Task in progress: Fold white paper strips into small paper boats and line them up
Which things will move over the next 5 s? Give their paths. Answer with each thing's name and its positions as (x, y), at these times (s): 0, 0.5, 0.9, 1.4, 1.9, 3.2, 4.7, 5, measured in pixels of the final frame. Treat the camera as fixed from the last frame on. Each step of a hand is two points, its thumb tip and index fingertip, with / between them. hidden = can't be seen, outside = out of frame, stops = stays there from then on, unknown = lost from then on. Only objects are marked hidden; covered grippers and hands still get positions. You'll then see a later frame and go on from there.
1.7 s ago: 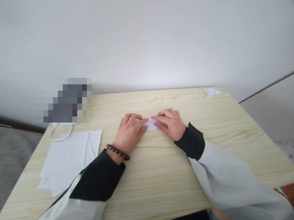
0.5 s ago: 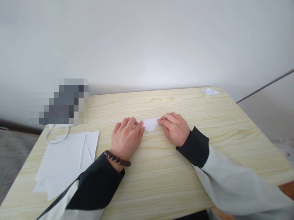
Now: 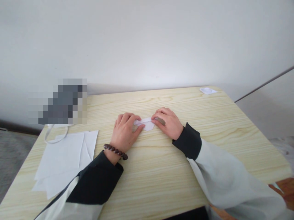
folded white paper: (147, 123) (147, 120) (144, 120) (150, 127) (149, 126) (148, 132) (144, 131) (145, 131)
left hand: (142, 125)/(141, 120) (141, 120)/(138, 109) (141, 120)/(140, 115) (146, 126)/(146, 126) (147, 127)/(147, 124) (145, 130)/(145, 132) (144, 128)/(145, 127) (146, 129)/(145, 128)
right hand: (152, 121)/(152, 120) (155, 115)/(154, 117) (152, 121)/(151, 117) (156, 123)/(153, 125) (151, 125)/(150, 113) (151, 129)/(152, 131) (153, 127)/(151, 126) (151, 130)/(152, 129)

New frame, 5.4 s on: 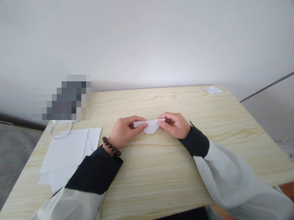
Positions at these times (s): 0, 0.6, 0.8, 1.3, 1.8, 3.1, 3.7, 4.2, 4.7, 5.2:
folded white paper: (151, 125) (150, 120) (150, 120) (150, 119) (150, 121) (150, 121) (149, 118) (149, 119) (150, 123) (152, 118)
left hand: (147, 126)/(147, 124) (144, 124)/(148, 123) (145, 127)/(149, 126) (142, 123)/(144, 122) (144, 123)/(146, 121) (141, 123)/(143, 121) (141, 122)/(145, 121) (148, 122)/(149, 123) (145, 123)/(148, 124) (139, 120)/(140, 121)
right hand: (158, 124)/(157, 124) (160, 121)/(156, 122) (158, 124)/(156, 123) (159, 121)/(155, 120) (159, 121)/(153, 119) (171, 121)/(165, 127) (159, 123)/(157, 116) (154, 123)/(151, 123) (154, 123)/(153, 123) (166, 117)/(164, 118)

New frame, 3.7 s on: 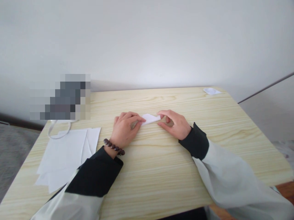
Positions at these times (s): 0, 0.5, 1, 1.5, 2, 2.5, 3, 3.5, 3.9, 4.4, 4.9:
folded white paper: (149, 119) (149, 120) (150, 123) (152, 118) (150, 122) (148, 122) (147, 121) (143, 122) (141, 121) (148, 122) (146, 120)
left hand: (141, 122)/(145, 122) (147, 123)/(149, 123) (145, 123)/(148, 125) (139, 120)/(140, 121) (136, 115)/(142, 113) (146, 123)/(145, 109) (146, 123)/(146, 120) (146, 123)/(148, 122) (146, 121)/(147, 120) (146, 124)/(148, 123) (142, 122)/(149, 120)
right hand: (159, 123)/(157, 116) (154, 124)/(151, 123) (154, 123)/(152, 124) (166, 117)/(163, 118) (162, 120)/(159, 121) (157, 125)/(152, 126) (157, 119)/(153, 117) (155, 121)/(151, 122) (156, 121)/(150, 120) (153, 122)/(151, 124) (154, 119)/(152, 121)

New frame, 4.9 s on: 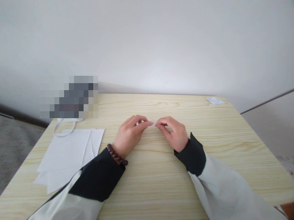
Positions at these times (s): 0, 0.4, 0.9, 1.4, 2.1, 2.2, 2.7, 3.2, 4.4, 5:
folded white paper: (150, 124) (151, 123) (150, 127) (147, 136) (141, 140) (141, 140) (144, 134) (145, 134) (157, 129) (158, 127)
left hand: (146, 126)/(153, 124) (144, 126)/(151, 119) (152, 131)/(152, 127) (155, 132)/(156, 131) (155, 130)/(153, 136) (155, 130)/(154, 136) (155, 133)/(154, 136) (155, 134)/(153, 138) (151, 129)/(147, 128) (150, 127)/(150, 127)
right hand: (159, 124)/(156, 126) (161, 124)/(158, 125) (160, 124)/(162, 121) (158, 128)/(158, 127) (159, 132)/(155, 133) (159, 133)/(154, 134) (157, 134)/(156, 137) (159, 137)/(157, 140) (158, 132)/(158, 131) (160, 128)/(159, 128)

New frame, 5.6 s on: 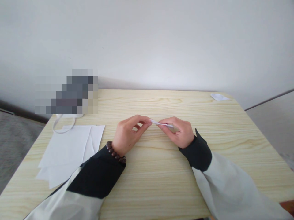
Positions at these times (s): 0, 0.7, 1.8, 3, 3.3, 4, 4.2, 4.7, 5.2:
folded white paper: (160, 124) (160, 126) (160, 125) (157, 120) (157, 124) (154, 125) (153, 123) (153, 126) (151, 128)
left hand: (151, 123)/(151, 123) (151, 125)/(152, 126) (150, 122)/(151, 127) (154, 128)/(151, 116) (153, 126)/(153, 118) (153, 126)/(152, 118) (154, 126)/(152, 118) (153, 127)/(155, 119) (150, 127)/(152, 120)
right hand: (161, 126)/(160, 126) (161, 127)/(158, 128) (160, 126)/(159, 125) (162, 121)/(162, 115) (161, 124)/(160, 118) (159, 128)/(157, 123) (160, 126)/(156, 123) (157, 125)/(160, 132) (158, 127)/(157, 127)

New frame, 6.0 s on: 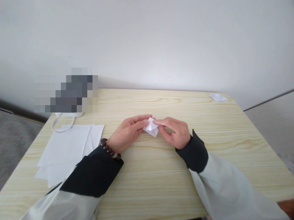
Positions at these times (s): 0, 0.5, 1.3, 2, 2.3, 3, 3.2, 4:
left hand: (149, 121)/(154, 117) (153, 122)/(154, 118) (151, 123)/(152, 117) (153, 127)/(154, 122) (153, 127)/(154, 122) (152, 126)/(153, 121) (152, 125)/(152, 120) (153, 127)/(153, 122)

